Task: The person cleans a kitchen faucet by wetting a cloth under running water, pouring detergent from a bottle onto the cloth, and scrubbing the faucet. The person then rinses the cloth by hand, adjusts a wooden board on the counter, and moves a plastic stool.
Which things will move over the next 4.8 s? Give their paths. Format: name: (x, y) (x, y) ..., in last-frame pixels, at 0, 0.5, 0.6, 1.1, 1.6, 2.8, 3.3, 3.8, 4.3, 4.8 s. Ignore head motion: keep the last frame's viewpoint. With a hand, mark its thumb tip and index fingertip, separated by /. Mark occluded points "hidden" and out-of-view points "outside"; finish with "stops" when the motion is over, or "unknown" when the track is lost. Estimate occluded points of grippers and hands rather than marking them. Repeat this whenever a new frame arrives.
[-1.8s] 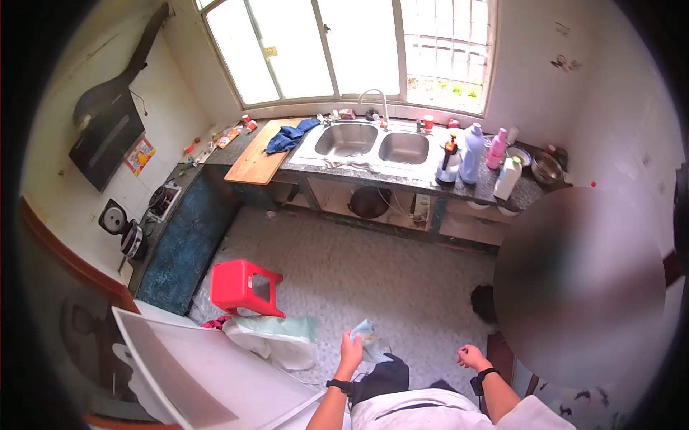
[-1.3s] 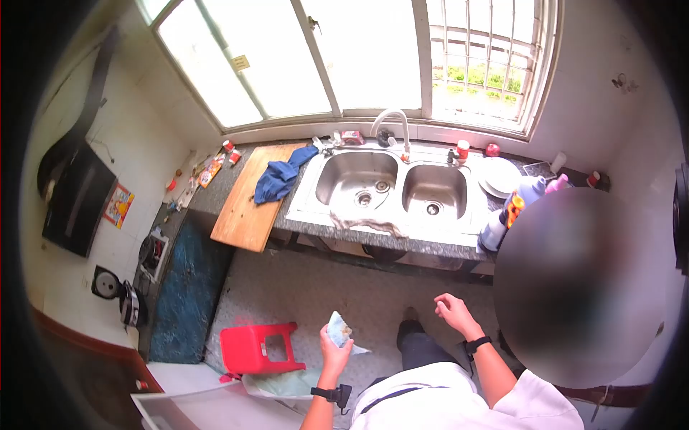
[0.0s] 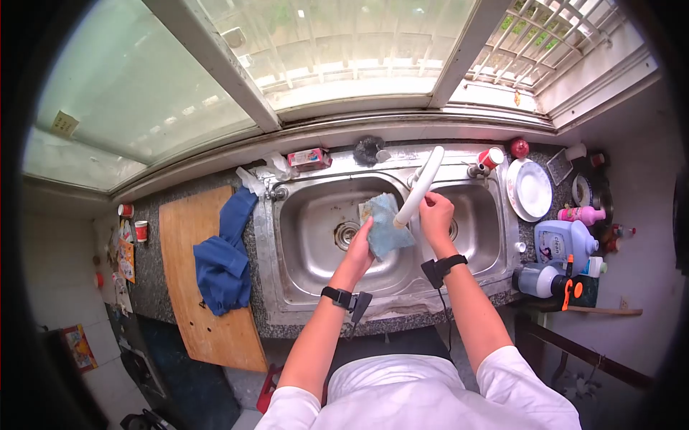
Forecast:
light blue cleaning cloth: (385, 226) (394, 228) (399, 232) (404, 238) (378, 232) (373, 230) (375, 245) (390, 240) (433, 257) (434, 268)
left hand: (370, 216)/(385, 214) (386, 221)/(393, 219) (393, 221)/(396, 221) (399, 226)/(394, 215) (353, 217)/(362, 220) (364, 215)/(372, 217) (371, 226)/(374, 228) (380, 221)/(383, 223) (406, 210)/(397, 219) (358, 225)/(355, 224)
right hand: (418, 192)/(421, 190) (414, 189)/(418, 189) (417, 189)/(419, 190) (405, 221)/(403, 219) (388, 214)/(383, 216) (397, 222)/(394, 222) (387, 223)/(387, 220) (405, 218)/(404, 216) (446, 232)/(443, 231) (445, 244)/(443, 242)

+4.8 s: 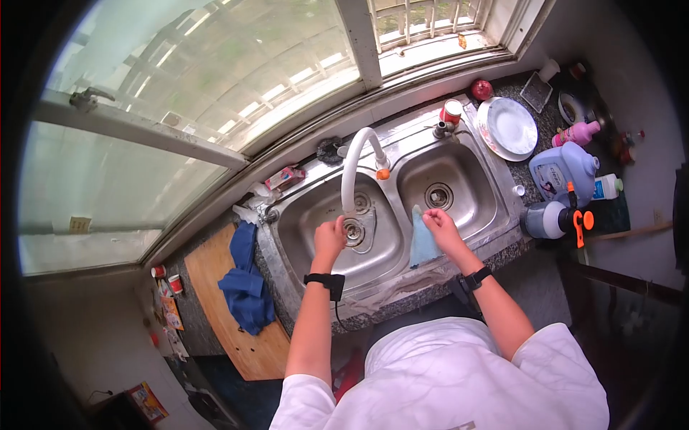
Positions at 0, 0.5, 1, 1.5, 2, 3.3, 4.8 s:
light blue cleaning cloth: (422, 241) (416, 244) (355, 229) (373, 220) (371, 221) (380, 239) (384, 238)
left hand: (341, 222)/(340, 221) (321, 247)/(315, 243) (346, 222)/(349, 218) (354, 193)/(359, 197) (333, 241)/(337, 239) (383, 354)/(397, 356) (372, 387)/(377, 393)
right hand: (424, 214)/(424, 213) (415, 217)/(414, 215) (359, 211)/(353, 209) (375, 198)/(374, 197) (363, 205)/(366, 195) (372, 226)/(376, 217) (378, 223)/(382, 215)

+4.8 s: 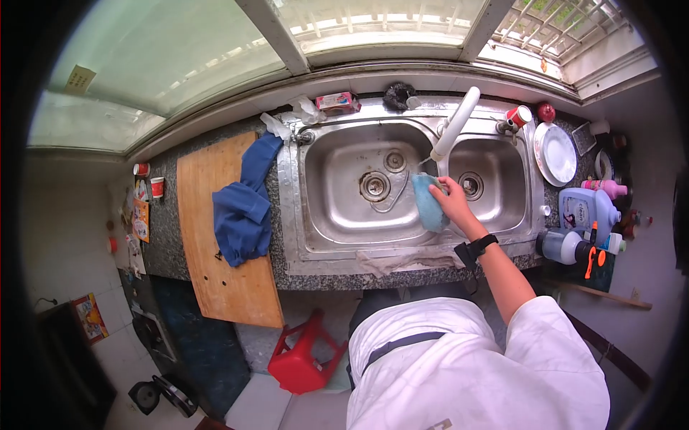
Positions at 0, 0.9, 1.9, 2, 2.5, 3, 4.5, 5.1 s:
light blue cleaning cloth: (428, 202) (435, 206) (432, 206) (432, 206) (431, 205) (432, 202) (413, 168) (415, 162)
left hand: (350, 356)/(352, 364) (348, 356)/(349, 364) (352, 362)/(353, 369) (352, 362)/(354, 369) (353, 363)/(355, 369) (354, 363)/(355, 370) (422, 151)/(418, 154) (402, 145)/(420, 153)
right hand: (430, 184)/(433, 179) (440, 189)/(443, 183) (434, 187)/(436, 181) (434, 189)/(436, 183) (433, 187)/(434, 182) (434, 184)/(435, 180) (424, 153)/(419, 149) (410, 168)/(414, 160)

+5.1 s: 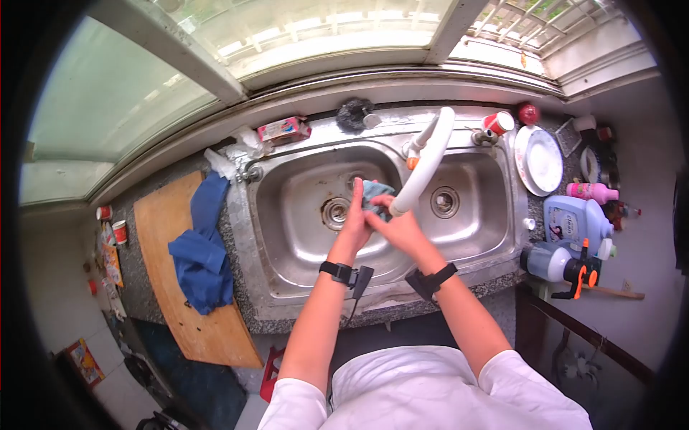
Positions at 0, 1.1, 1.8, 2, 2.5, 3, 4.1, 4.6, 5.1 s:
light blue cleaning cloth: (377, 198) (391, 206) (383, 204) (383, 204) (383, 205) (380, 201) (358, 218) (384, 230) (389, 215)
left hand: (360, 180)/(382, 184) (378, 191)/(377, 189) (373, 188)/(384, 188) (374, 185)/(387, 186) (374, 188)/(388, 190) (377, 193)/(387, 191) (354, 194)/(361, 190) (377, 183)/(396, 190) (377, 185)/(390, 182)
right hand: (371, 208)/(375, 196) (392, 341)/(387, 336) (405, 161)/(408, 148) (400, 163)/(403, 153) (409, 166)/(408, 160) (415, 170)/(415, 162) (371, 192)/(378, 193) (383, 206)/(385, 208) (403, 199)/(411, 193)

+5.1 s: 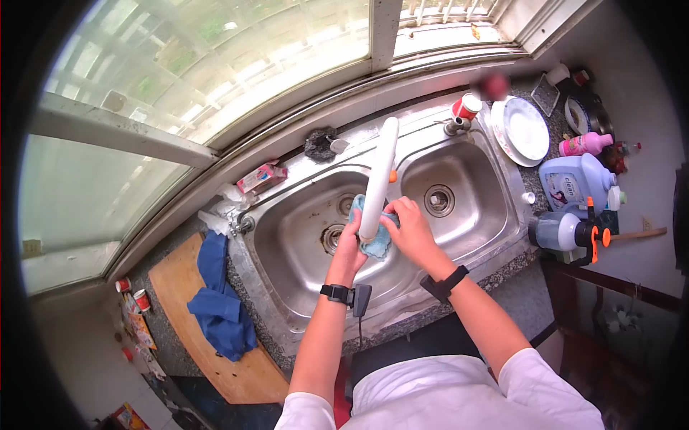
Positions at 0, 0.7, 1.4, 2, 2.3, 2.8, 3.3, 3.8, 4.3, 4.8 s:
light blue cleaning cloth: (376, 234) (357, 198) (374, 231) (365, 230) (370, 221) (379, 217) (357, 246) (328, 256) (316, 288) (309, 293)
large lavender detergent bottle: (576, 183) (576, 183) (576, 183) (576, 183) (577, 183) (575, 184) (610, 186) (671, 226) (485, 331) (396, 342)
left hand: (357, 208)/(370, 202) (370, 189)/(372, 204) (367, 206)/(371, 207) (361, 203)/(367, 214) (367, 203)/(378, 208) (367, 201)/(380, 200) (353, 232)/(348, 226) (313, 254)/(329, 247) (315, 288)/(318, 278) (280, 293)/(303, 273)
right hand: (384, 216)/(391, 208) (407, 207)/(400, 204) (426, 220)/(418, 219) (620, 213)/(618, 207) (598, 221)/(600, 208) (583, 210)/(584, 196) (621, 212)/(623, 196) unknown

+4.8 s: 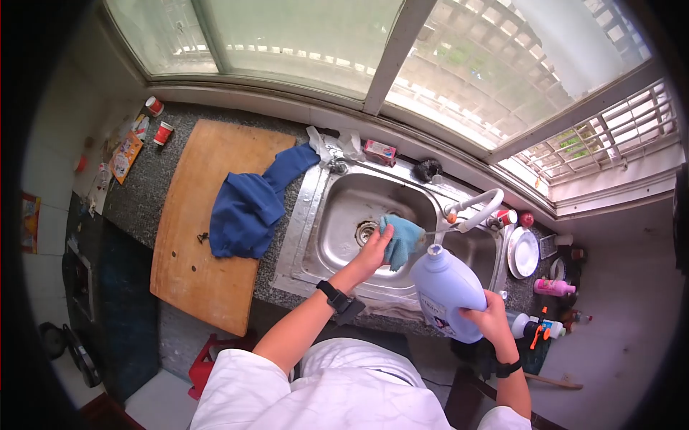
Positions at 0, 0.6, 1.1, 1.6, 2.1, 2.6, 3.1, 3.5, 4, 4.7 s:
light blue cleaning cloth: (401, 239) (410, 238) (410, 247) (416, 245) (407, 242) (415, 240) (411, 251) (416, 249) (428, 243) (375, 242)
large lavender detergent bottle: (449, 295) (450, 287) (451, 287) (463, 294) (509, 296) (532, 278) (535, 282) (537, 290) stops
left hand: (390, 223)/(400, 226) (402, 227)/(417, 233) (405, 232)/(419, 236) (411, 228)/(423, 229) (406, 222)/(409, 233) (410, 221)/(414, 237) (411, 233)/(411, 237) (418, 231)/(415, 247) (430, 236)/(426, 235) (374, 227)/(375, 237)
right hand: (463, 309)/(463, 297) (461, 293)/(464, 283) (464, 291)/(467, 284) (478, 309)/(479, 296) (520, 308)/(522, 304) (545, 284)/(543, 285) (560, 295)/(546, 284) (551, 302)/(539, 293) (513, 288)/(515, 289) (390, 226)/(386, 235)

